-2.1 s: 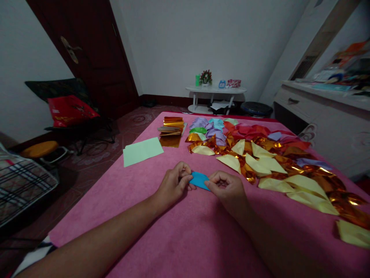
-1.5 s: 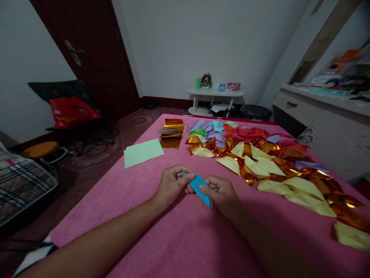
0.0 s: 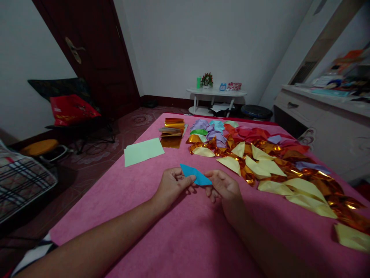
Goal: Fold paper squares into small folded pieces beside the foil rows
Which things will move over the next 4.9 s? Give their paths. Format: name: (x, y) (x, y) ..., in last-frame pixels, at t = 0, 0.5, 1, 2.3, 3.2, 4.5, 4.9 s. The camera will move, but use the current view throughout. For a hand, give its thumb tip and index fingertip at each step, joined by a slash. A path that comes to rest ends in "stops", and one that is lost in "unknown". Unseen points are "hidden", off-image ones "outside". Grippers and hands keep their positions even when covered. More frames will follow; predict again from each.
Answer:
blue folded paper: (196, 176) (199, 178) (200, 180) (199, 182) (199, 183) (245, 167) (249, 174)
left hand: (199, 177)/(196, 182) (194, 171)/(197, 187) (193, 171)/(201, 176) (194, 184)/(202, 176) (192, 179)/(196, 184) (192, 182)/(198, 177) (192, 182)/(198, 177)
right hand: (212, 175)/(205, 178) (207, 179)/(208, 186) (205, 183)/(200, 186) (210, 186)/(203, 183) (207, 181)/(204, 185) (259, 164)/(257, 156) (213, 178)/(214, 164)

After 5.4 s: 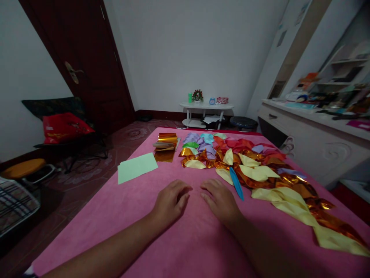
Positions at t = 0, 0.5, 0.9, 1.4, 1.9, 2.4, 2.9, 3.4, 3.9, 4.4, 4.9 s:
light green paper sheet: (138, 167) (138, 167) (138, 167) (138, 167) (137, 164) (139, 161) (192, 182) (193, 180) (192, 180) (195, 178) (196, 182)
left hand: (187, 194)/(193, 190) (197, 167)/(200, 154) (185, 158)/(187, 154) (159, 163)/(151, 154) (148, 162)/(144, 170) (144, 158)/(143, 165) (183, 184)/(185, 191) (189, 194)/(190, 178) (189, 186)/(194, 187) (191, 189)/(196, 188) (190, 189)/(183, 200)
right hand: (203, 192)/(200, 189) (206, 193)/(201, 192) (207, 193)/(200, 191) (207, 195)/(200, 191) (206, 194)/(200, 191) (206, 195)/(200, 192) (210, 192)/(201, 190) (210, 192)/(203, 190) (205, 191)/(199, 188) (207, 186)/(203, 187) (208, 184)/(206, 190)

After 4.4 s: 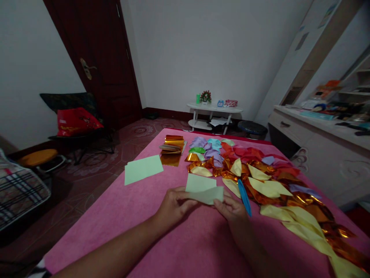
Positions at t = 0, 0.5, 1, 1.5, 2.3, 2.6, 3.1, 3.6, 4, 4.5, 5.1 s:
light green paper sheet: (202, 191) (204, 195) (204, 198) (207, 198) (206, 201) stops
left hand: (198, 201)/(203, 200) (196, 200)/(189, 211) (196, 197)/(193, 204) (198, 201)/(194, 208) (195, 196)/(192, 204) (193, 193)/(191, 204) (193, 194)/(191, 200) stops
right hand: (214, 200)/(210, 199) (216, 197)/(213, 203) (215, 200)/(220, 213) (221, 197)/(220, 207) (217, 198)/(225, 211) (220, 196)/(226, 210) (219, 196)/(223, 208) (221, 195)/(227, 209) stops

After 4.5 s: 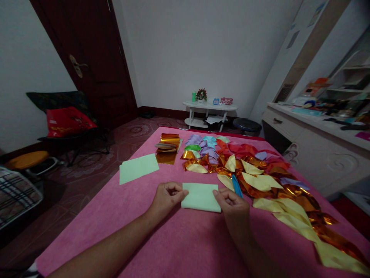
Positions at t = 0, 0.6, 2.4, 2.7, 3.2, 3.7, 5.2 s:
light green paper sheet: (201, 197) (201, 196) (196, 201) (198, 202) (201, 204) (201, 205) (203, 179)
left hand: (188, 191)/(183, 197) (188, 192)/(184, 196) (183, 196)/(185, 188) (185, 196)/(191, 189) (199, 203)/(197, 202) (202, 217)/(198, 202) (198, 190)/(194, 200)

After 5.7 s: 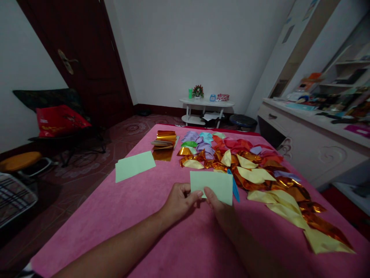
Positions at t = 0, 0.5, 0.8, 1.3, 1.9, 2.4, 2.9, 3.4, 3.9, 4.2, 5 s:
light green paper sheet: (212, 187) (192, 169) (197, 174) (191, 176) (204, 172) (209, 182) (196, 177) (191, 175) (193, 179) (192, 180) (193, 185)
left hand: (204, 192)/(199, 205) (188, 178)/(182, 187) (189, 178)/(185, 186) (197, 185)/(193, 197) (185, 177)/(187, 192) (199, 190)/(198, 206) (186, 179)/(182, 195) (180, 176)/(174, 191) (182, 178)/(176, 193) (183, 177)/(176, 193) (198, 191)/(194, 206)
right hand: (206, 187)/(206, 189) (217, 179)/(217, 192) (207, 186)/(207, 198) (201, 192)/(200, 204) (215, 186)/(213, 198) (205, 189)/(204, 203) (209, 184)/(212, 199) (209, 185)/(211, 179) (208, 186)/(208, 181) (205, 189)/(204, 187) (201, 194)/(197, 194)

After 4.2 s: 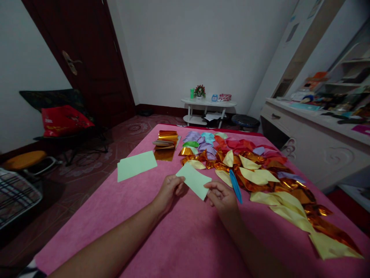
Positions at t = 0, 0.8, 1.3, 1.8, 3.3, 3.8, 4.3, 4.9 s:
left hand: (185, 177)/(178, 193) (200, 192)/(196, 207) (201, 194)/(196, 207) (201, 195)/(196, 208) (201, 200)/(191, 208) stops
right hand: (207, 190)/(206, 187) (203, 195)/(199, 195) (203, 197)/(198, 199) stops

